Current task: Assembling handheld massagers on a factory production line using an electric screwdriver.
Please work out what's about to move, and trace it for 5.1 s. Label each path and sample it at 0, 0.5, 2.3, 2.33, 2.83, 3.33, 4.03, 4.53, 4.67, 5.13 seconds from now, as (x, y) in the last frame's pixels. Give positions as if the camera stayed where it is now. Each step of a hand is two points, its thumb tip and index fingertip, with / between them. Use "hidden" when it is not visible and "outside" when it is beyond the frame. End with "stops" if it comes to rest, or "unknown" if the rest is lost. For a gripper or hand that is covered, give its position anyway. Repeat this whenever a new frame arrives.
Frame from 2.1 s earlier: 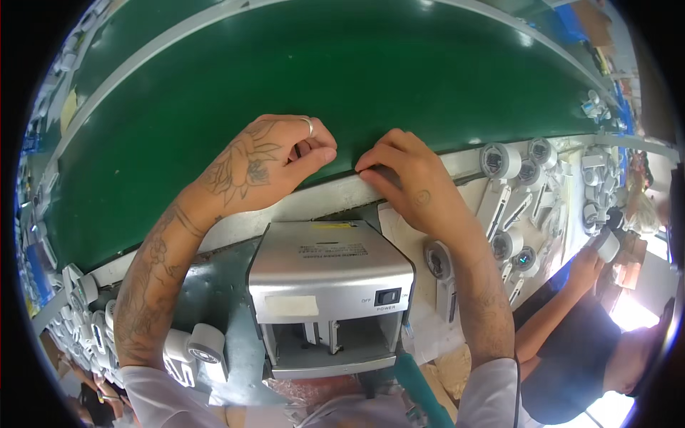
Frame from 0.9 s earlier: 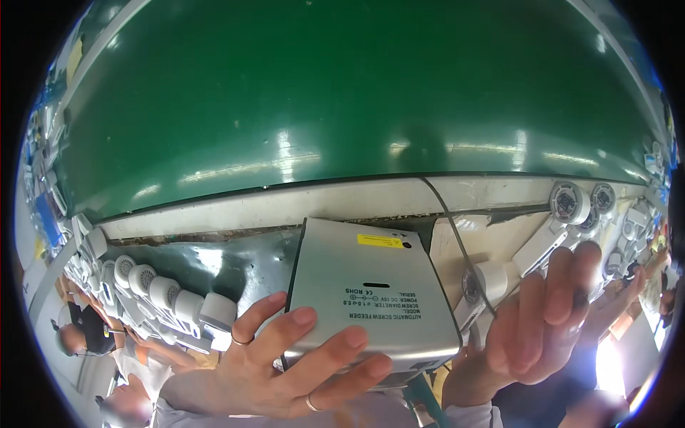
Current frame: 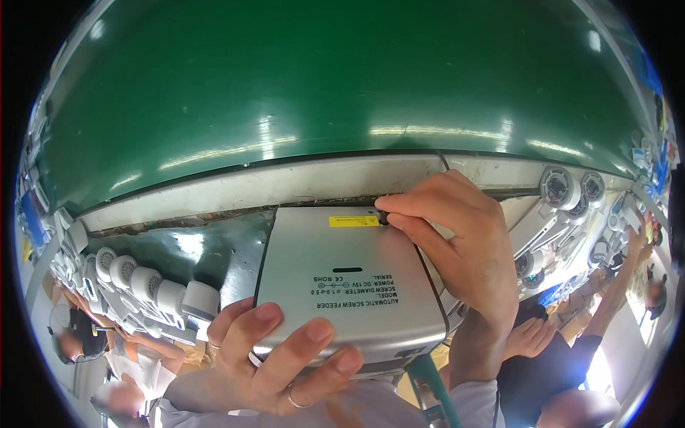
teal electric screwdriver: (430, 389) (430, 389) (414, 383) (413, 388) (416, 384) (410, 380) (426, 380) (436, 404) (438, 423) (429, 424)
white handheld massager: hidden hidden (217, 345) (217, 345) (218, 316) hidden hidden hidden hidden hidden
white handheld massager: (464, 279) (464, 279) (464, 279) (464, 279) (464, 279) (464, 279) (465, 259) (351, 354) stops
left hand: (357, 373)/(356, 328) (355, 371)/(353, 325) (325, 347)/(315, 350) (325, 351)/(314, 355) (232, 304)/(216, 308) (111, 327)/(100, 326) (466, 274)/(458, 249) (345, 353)/(343, 350) (342, 352)/(338, 350) (344, 346)/(341, 347)
right hand: (407, 219)/(395, 200) (420, 227)/(391, 202) (437, 424)/(397, 392) (430, 426)/(400, 394) (390, 394)/(402, 374) (383, 392)/(393, 365) (400, 387)/(412, 373) (418, 420)/(409, 391) outside/(405, 411) outside/(383, 416)

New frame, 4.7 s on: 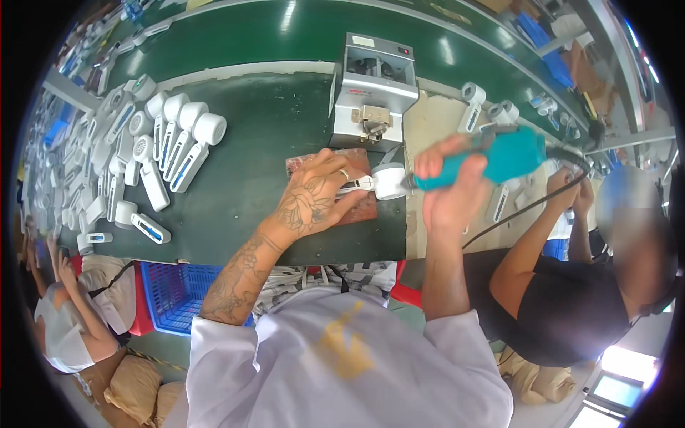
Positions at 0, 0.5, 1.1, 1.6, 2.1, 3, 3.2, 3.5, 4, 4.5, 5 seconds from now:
teal electric screwdriver: (490, 160) (464, 120) (440, 151) (440, 158) (440, 156) (460, 92) (430, 91) (425, 95) (437, 130) (430, 117) (407, 95)
left hand: (360, 193)/(357, 180) (361, 195)/(359, 179) (362, 196)/(358, 175) (362, 195)/(358, 176) (364, 196)/(360, 176) (363, 183)/(360, 169) (365, 191)/(363, 169) (364, 192)/(363, 168) (366, 194)/(364, 168) (365, 191)/(358, 169) (356, 185)/(354, 173)
right hand: (488, 163)/(444, 148) (448, 112)/(416, 98) (417, 157)/(390, 133) (415, 164)/(391, 142) (415, 163)/(389, 140) (435, 80)/(411, 76) (400, 82)/(393, 85) (396, 92)/(388, 96) (403, 125)/(393, 125) (402, 111)/(392, 117) (386, 92)/(381, 97)

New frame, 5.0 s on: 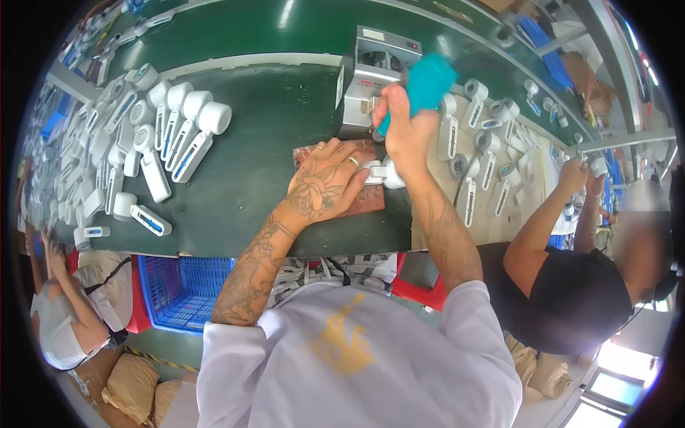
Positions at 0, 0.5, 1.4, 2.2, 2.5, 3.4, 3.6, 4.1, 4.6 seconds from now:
teal electric screwdriver: (421, 90) (438, 86) (447, 142) (474, 245) (468, 241) (477, 260) (481, 232) (443, 82) (443, 84)
white handheld massager: (375, 172) (378, 174) (376, 171) (230, 144) hidden hidden hidden hidden hidden
white handheld massager: (448, 126) (448, 126) hidden hidden hidden (462, 133) (422, 166) (378, 177) (377, 167)
left hand: (366, 177)/(363, 165) (369, 176)/(368, 160) (372, 179)/(372, 158) (235, 178)/(229, 172) (92, 186)/(97, 179) (457, 144)/(453, 130) (405, 177)/(407, 156) (376, 187)/(373, 162) (375, 179)/(365, 155)
right hand: (401, 86)/(394, 91) (409, 80)/(401, 85) (420, 140)/(407, 143) (469, 256)/(442, 226) (454, 243)/(428, 225) (462, 269)/(446, 241) (486, 248)/(453, 211) (426, 77)/(407, 75) unknown

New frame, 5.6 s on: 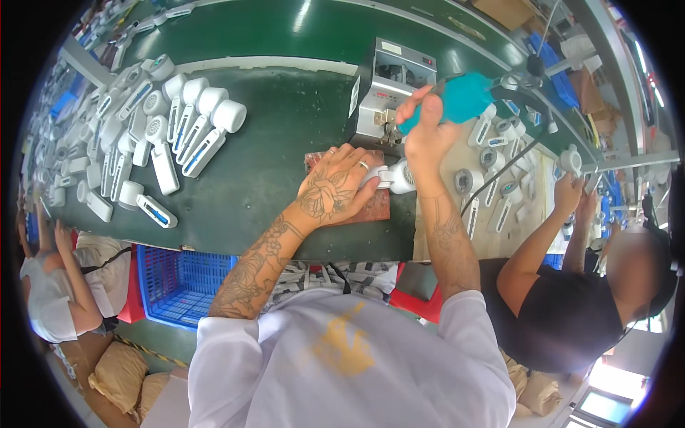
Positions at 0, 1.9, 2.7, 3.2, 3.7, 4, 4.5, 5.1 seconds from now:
teal electric screwdriver: (452, 103) (467, 251) (484, 279) (497, 171) (469, 112) (447, 98) (463, 135) (448, 136)
white handheld massager: (470, 200) hidden (457, 192) (382, 185) stops
left hand: (375, 182)/(372, 161) (110, 114)/(105, 101) (458, 201)/(452, 187) (379, 197)/(375, 181) (381, 187)/(374, 169) stops
right hand: (434, 94)/(416, 95) (455, 266)/(425, 237) (475, 298)/(451, 261) (494, 181)/(449, 147) (452, 108)/(425, 97) (409, 95)/(402, 101) (445, 133)/(421, 123) (423, 136)/(411, 135)

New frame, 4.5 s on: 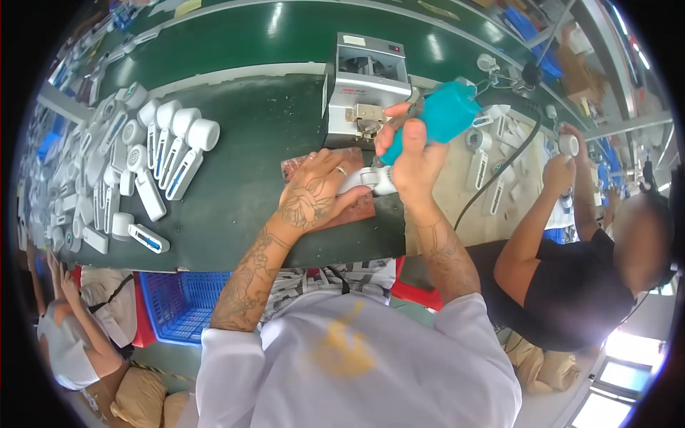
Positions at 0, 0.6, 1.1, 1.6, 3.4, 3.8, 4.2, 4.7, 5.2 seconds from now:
teal electric screwdriver: (436, 120) (421, 123) (420, 84) (442, 130) (470, 241) (484, 266) (473, 227) (429, 84) (423, 101)
white handheld massager: (445, 112) (445, 112) (445, 112) (445, 112) (445, 112) (430, 104) (415, 163) (363, 183) (362, 182)
left hand: (364, 191)/(356, 165) (362, 190)/(351, 165) (356, 185)/(348, 165) (356, 185)/(353, 162) (321, 106)/(315, 85) (443, 121)/(427, 100) (410, 175)/(408, 164) (350, 183)/(354, 169) (350, 182)/(349, 171)
right hand: (414, 120)/(390, 113) (393, 127)/(382, 128) (393, 81)/(380, 83) (411, 124)/(393, 124) (458, 257)/(433, 227) (472, 278)/(453, 246) (466, 235)/(447, 215) (409, 79)/(388, 78) (398, 96)/(381, 103)

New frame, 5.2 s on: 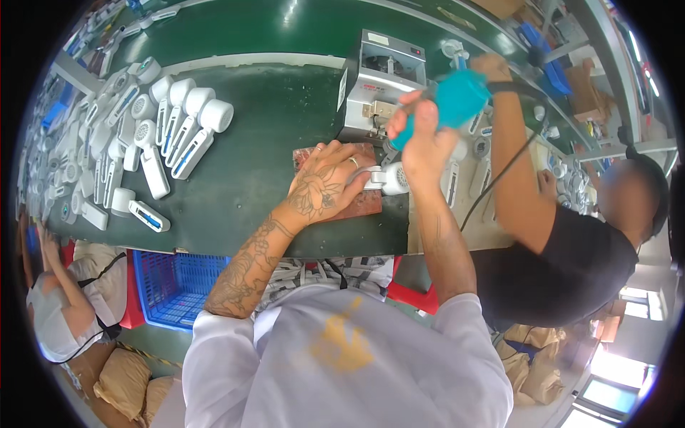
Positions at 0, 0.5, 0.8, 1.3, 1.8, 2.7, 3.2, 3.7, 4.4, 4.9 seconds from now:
teal electric screwdriver: (447, 106) (452, 127) (445, 128) (445, 116) (438, 89) (456, 152) (489, 231) (477, 254) (481, 268) (475, 114)
white handheld massager: (376, 178) (377, 178) (377, 177) (375, 176) (377, 178) (381, 177) (310, 167) hidden hidden hidden
white handheld massager: hidden (451, 172) (451, 172) (451, 172) (451, 172) (451, 172) (451, 172) (451, 172) (455, 173) (377, 177)
left hand: (364, 177)/(363, 166) (364, 176)/(364, 163) (365, 177)/(366, 164) (365, 175)/(367, 163) (367, 175)/(367, 162) (371, 174)/(372, 162) (312, 181)/(303, 160) (115, 82)/(108, 78) (436, 184)/(436, 165) (361, 174)/(362, 159)
right hand: (426, 98)/(405, 103) (425, 123)/(411, 121) (426, 123)/(406, 126) (427, 109)/(409, 114) (413, 83)/(401, 90) (431, 150)/(414, 153) (499, 240)/(461, 211) (462, 260)/(437, 235) (468, 284)/(443, 250) (457, 105)/(432, 92)

